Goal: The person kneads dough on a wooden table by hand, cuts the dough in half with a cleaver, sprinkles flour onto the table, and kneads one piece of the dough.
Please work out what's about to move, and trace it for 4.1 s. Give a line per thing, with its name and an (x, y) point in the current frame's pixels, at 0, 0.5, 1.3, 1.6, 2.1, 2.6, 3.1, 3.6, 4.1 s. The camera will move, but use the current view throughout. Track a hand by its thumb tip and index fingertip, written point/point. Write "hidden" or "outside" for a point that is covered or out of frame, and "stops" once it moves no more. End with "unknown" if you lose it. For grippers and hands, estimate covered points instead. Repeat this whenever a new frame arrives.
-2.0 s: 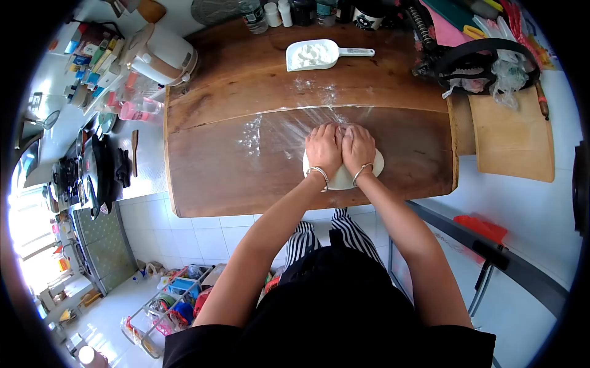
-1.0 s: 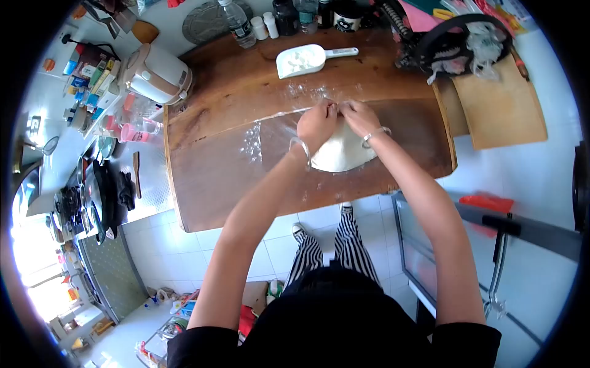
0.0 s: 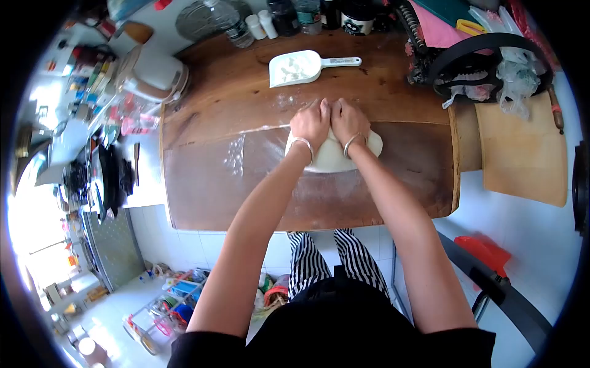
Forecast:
white dough: (333, 149) (334, 184) (324, 136) (246, 177) (239, 153) (242, 168) (237, 167) (237, 148) (229, 180)
left hand: (325, 101)/(325, 105) (345, 202)/(340, 181) (332, 113)/(330, 104) (245, 160)/(241, 147) (232, 118)/(231, 118) (234, 140)/(232, 135) (248, 161)/(239, 148) (232, 117)/(233, 117) (217, 184)/(214, 170)
right hand: (335, 103)/(337, 109) (340, 201)/(340, 176) (340, 102)/(339, 103) (239, 157)/(242, 143) (231, 111)/(236, 115) (226, 131)/(238, 134) (231, 165)/(227, 144) (231, 109)/(237, 111) (224, 189)/(222, 173)

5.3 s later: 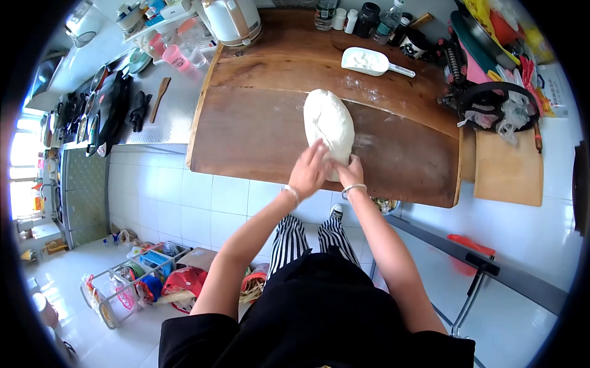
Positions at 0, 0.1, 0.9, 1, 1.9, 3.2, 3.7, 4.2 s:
white dough: (329, 131) (326, 132) (324, 119) (326, 117) (323, 142) (335, 138) (326, 118) (319, 97)
left hand: (326, 167)/(326, 148) (321, 187)/(322, 165) (323, 102)/(315, 93) (324, 94)/(317, 87) (319, 144)/(320, 134) (335, 131)/(333, 120) (330, 136)/(326, 120) (324, 69)/(322, 72)
right hand: (333, 158)/(338, 156) (327, 157)/(329, 159) (329, 104)/(337, 93) (330, 95)/(336, 87) (323, 144)/(324, 137) (339, 130)/(339, 122) (333, 132)/(331, 118) (334, 72)/(334, 76)

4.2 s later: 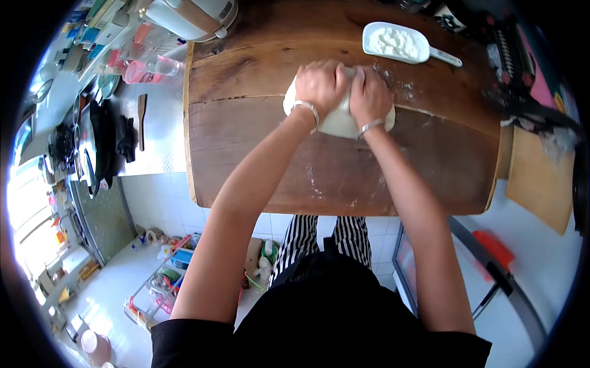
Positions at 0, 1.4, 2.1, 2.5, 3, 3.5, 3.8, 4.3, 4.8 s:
white dough: (338, 109) (427, 138) (367, 181) (370, 156) (358, 198) (364, 161) (370, 146) (371, 191) (375, 159)
left hand: (342, 68)/(339, 69) (437, 112)/(434, 100) (365, 152)/(366, 144) (375, 109)/(370, 111) (360, 169)/(363, 159) (359, 124)/(357, 120) (369, 104)/(364, 104) (384, 165)/(375, 157) (378, 140)/(371, 119)
right hand: (357, 70)/(356, 72) (444, 112)/(441, 105) (375, 153)/(378, 147) (388, 106)/(387, 109) (374, 165)/(370, 171) (364, 133)/(367, 124) (367, 103)/(370, 96) (383, 168)/(378, 154) (380, 143)/(379, 125)

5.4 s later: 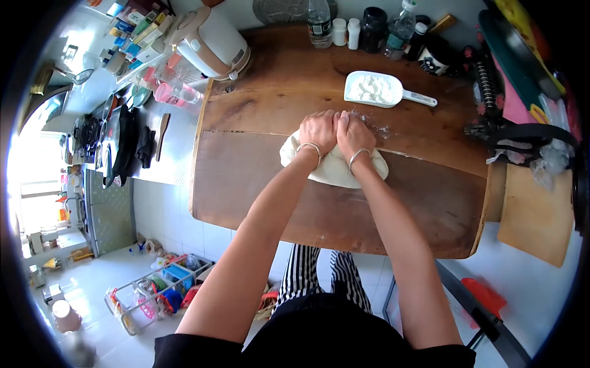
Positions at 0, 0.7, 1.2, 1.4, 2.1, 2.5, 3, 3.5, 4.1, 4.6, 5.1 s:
white dough: (334, 160) (327, 195) (330, 165) (330, 160) (310, 198) (314, 178) (307, 224) (305, 177) (304, 162) (301, 193) (298, 156)
left hand: (339, 116)/(333, 123) (340, 198)/(335, 177) (345, 141)/(343, 139) (349, 133)/(345, 134) (301, 149)/(293, 137) (304, 125)/(299, 118) (302, 226)/(303, 210) (295, 148)/(297, 141) (291, 111)/(293, 118) (305, 211)/(302, 198) (296, 138)/(297, 124)
right hand: (344, 113)/(344, 125) (336, 206)/(341, 181) (354, 139)/(351, 140) (358, 132)/(357, 138) (305, 153)/(319, 136) (316, 118)/(323, 121) (304, 230)/(304, 217) (302, 148)/(304, 142) (301, 112)/(308, 118) (307, 212)/(305, 196) (306, 135)/(304, 123)

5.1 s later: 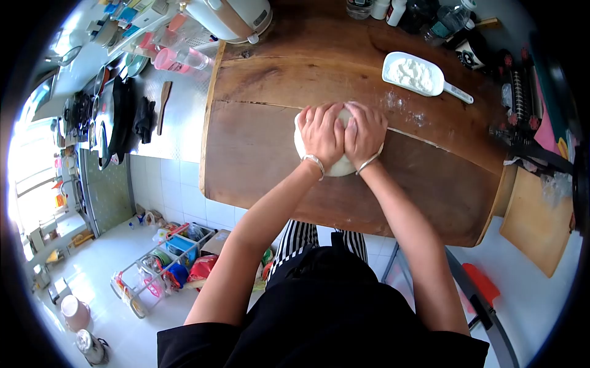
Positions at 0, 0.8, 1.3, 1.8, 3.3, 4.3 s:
white dough: (338, 141) (278, 185) (381, 184) (383, 197) (382, 173) (373, 188)
left hand: (338, 121)/(339, 105) (246, 175)/(248, 165) (384, 237)/(385, 234) (384, 183)/(386, 170) (404, 153)/(401, 144) (363, 203)/(366, 184)
right hand: (350, 120)/(348, 105) (304, 182)/(311, 166) (394, 173)/(394, 171) (392, 184)/(396, 174) (409, 148)/(407, 141) (365, 206)/(368, 195)

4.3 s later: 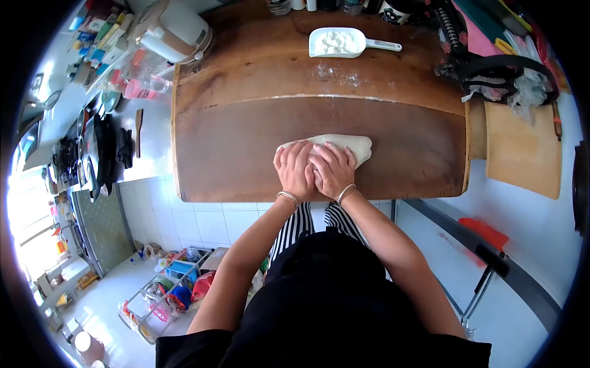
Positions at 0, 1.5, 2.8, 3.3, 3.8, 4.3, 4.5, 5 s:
white dough: (324, 153) (328, 123) (328, 123) (328, 123) (328, 123) (328, 123) (325, 121) (328, 116)
black-handled cleaver: hidden hidden hidden outside (405, 20) (325, 150) (327, 142) (319, 106)
left hand: (310, 162)/(309, 144) (316, 145)/(326, 117) outside outside (361, 11)/(405, 29) (325, 166)/(325, 163) (313, 136)/(312, 121) (310, 123)/(304, 100)
right hand: (314, 167)/(312, 154) (355, 139)/(322, 120) outside outside (424, 66)/(458, 56) (319, 186)/(336, 167) (322, 187)/(339, 170) (318, 143)/(333, 128)

